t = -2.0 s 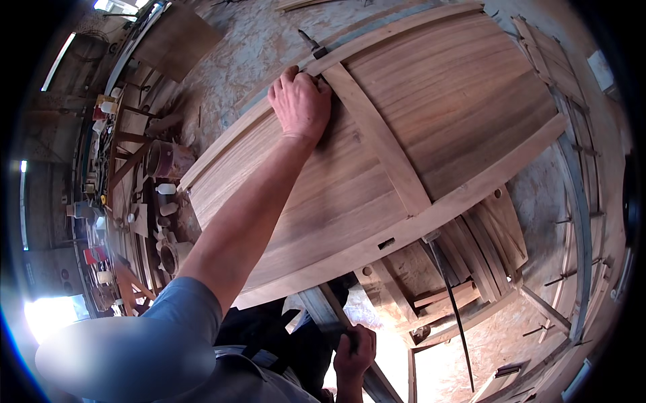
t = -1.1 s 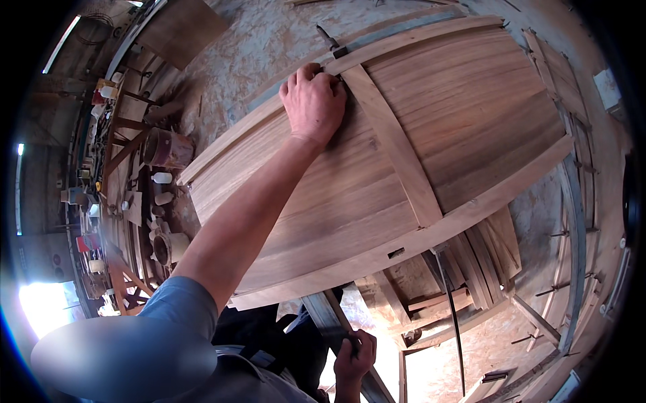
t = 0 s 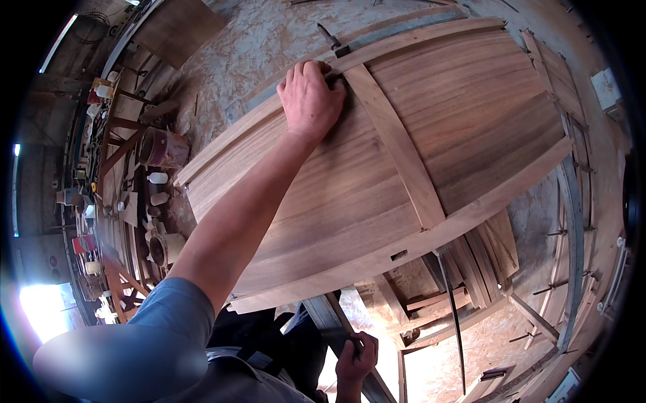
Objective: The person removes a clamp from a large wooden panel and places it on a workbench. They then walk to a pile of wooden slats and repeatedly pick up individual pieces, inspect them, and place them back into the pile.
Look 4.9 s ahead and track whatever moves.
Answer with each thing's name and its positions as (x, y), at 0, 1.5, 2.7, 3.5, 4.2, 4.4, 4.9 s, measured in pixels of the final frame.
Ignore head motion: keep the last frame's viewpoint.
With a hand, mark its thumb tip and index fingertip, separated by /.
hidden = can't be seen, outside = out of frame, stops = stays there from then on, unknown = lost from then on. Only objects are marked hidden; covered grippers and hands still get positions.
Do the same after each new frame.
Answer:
large wooden door panel: (389, 154) (389, 154) (389, 154) (389, 154) (389, 154) (395, 152) (398, 145)
left hand: (333, 81)/(325, 70) (327, 81)/(322, 68) (335, 76)/(327, 62) (247, 168)/(242, 135) (218, 240)/(225, 238) (196, 224)/(182, 203) (299, 111)/(279, 104)
right hand: (350, 341)/(356, 335) (351, 343)/(356, 336) (351, 344)/(358, 337) (366, 345)/(373, 333) (444, 307)/(460, 296) (444, 299)/(451, 295) (446, 285)/(448, 288)

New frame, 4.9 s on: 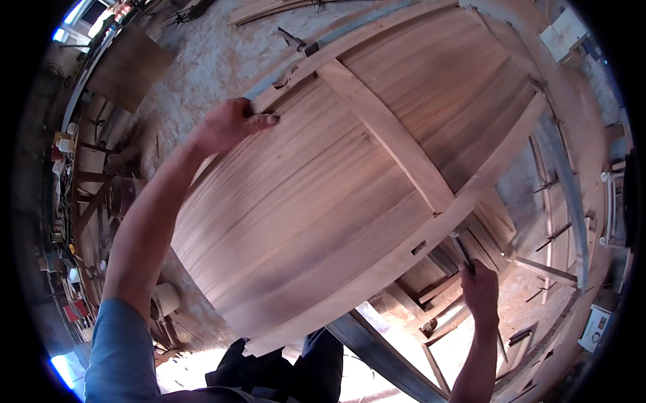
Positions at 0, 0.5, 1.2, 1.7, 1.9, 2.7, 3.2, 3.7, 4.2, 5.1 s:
large wooden door panel: (382, 139) (376, 142) (419, 151) hidden hidden (492, 248) outside hidden hidden hidden
long metal bar clamp: (458, 243) (460, 242) outside hidden hidden outside outside hidden hidden hidden
left hand: (273, 122)/(249, 120) (273, 125)/(254, 129) (199, 94)/(218, 89) (164, 46)/(224, 50) (97, 5)/(236, 5) (36, 154)/(85, 72) unknown
right hand: (463, 266)/(465, 269) (464, 268)/(469, 273) outside unknown

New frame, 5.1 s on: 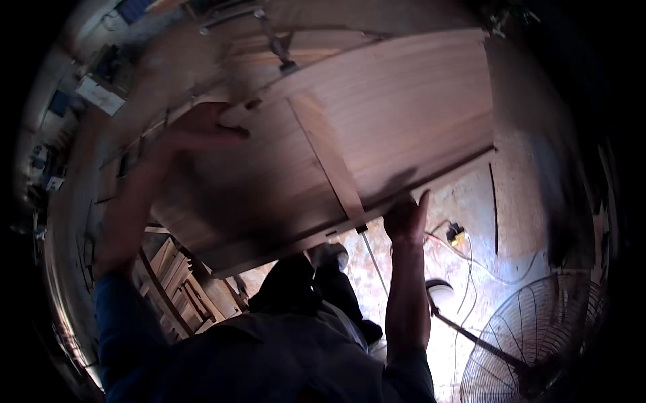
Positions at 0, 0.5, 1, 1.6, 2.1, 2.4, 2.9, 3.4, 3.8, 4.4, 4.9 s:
large wooden door panel: (328, 151) (339, 96) (379, 87) (342, 75) (303, 110) (311, 133) (366, 151) (375, 166) (376, 172) (375, 171) (374, 160)
long metal bar clamp: (290, 69) (269, 26) (348, 58) (352, 31) (334, 61) (328, 89) (371, 122) (375, 143) (376, 151) (375, 153) (374, 134)
left hand: (244, 131)/(244, 124) (249, 74)/(254, 67) (304, 53)/(311, 42) (282, 2)/outside (273, 25)/(284, 22) (278, 74)/(284, 72) (341, 138)/(347, 128) (353, 160)/(358, 151) (355, 171)/(360, 162) stops
right hand: (430, 191)/(399, 176) (445, 92)/(416, 88) (445, 68)/(434, 55) (453, 110)/(441, 103) (403, 158)/(396, 170) (418, 159)/(418, 174) (460, 131)/(461, 141) (451, 130)/(452, 138) (447, 135)/(450, 141) (445, 134)/(445, 139) (426, 132)/(431, 130)

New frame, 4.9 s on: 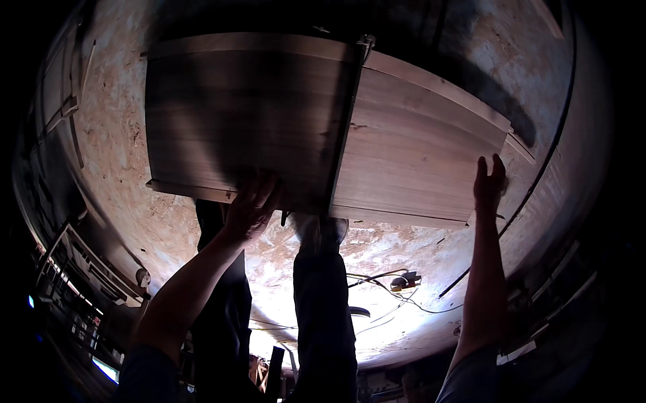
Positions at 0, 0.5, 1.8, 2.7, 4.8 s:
large wooden door panel: (335, 131) (317, 127) stops
left hand: (268, 201)/(279, 185) (232, 231)/(226, 202) (214, 352)/(209, 335) (212, 351)/(210, 337) (212, 380)/(217, 380)
right hand: (481, 157)/(492, 154) (359, 157)/(356, 140) (297, 153)/(317, 123) (355, 148)/(364, 130) (265, 372)/(293, 349)

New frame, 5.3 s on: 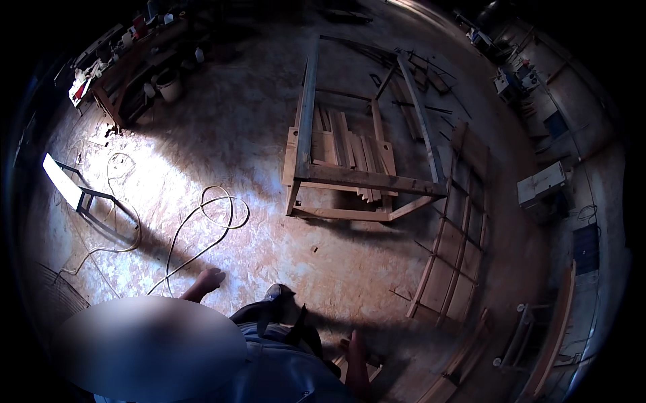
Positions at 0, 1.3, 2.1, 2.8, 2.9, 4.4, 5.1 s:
left hand: (221, 275)/(219, 276) (177, 173)/(176, 180) (158, 158)/(161, 158) (162, 103)/(162, 115) (161, 104)/(161, 115) (170, 149)/(172, 158) (129, 185)/(132, 193)
right hand: (352, 330)/(349, 332) (296, 139)/(300, 147) (232, 81)/(230, 84) (221, 69)/(220, 73) (221, 70)/(220, 74) (183, 76)/(184, 77) (157, 98)/(157, 101)

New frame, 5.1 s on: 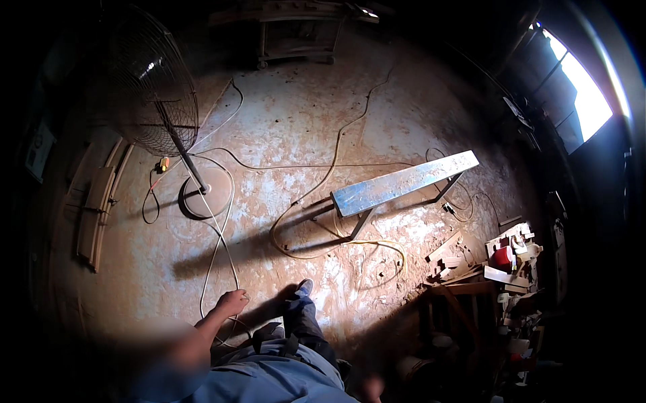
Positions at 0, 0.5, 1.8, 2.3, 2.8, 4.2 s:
left hand: (246, 300)/(244, 293) (261, 213)/(257, 210) (269, 103)/(268, 105) (308, 79)/(307, 81) (324, 46)/(320, 47) (345, 18)/(338, 18)
right hand: (363, 382)/(364, 377) (354, 315)/(356, 314) (374, 137)/(374, 138) (385, 84)/(383, 86) (382, 70)/(381, 72) (369, 23)/(369, 26)

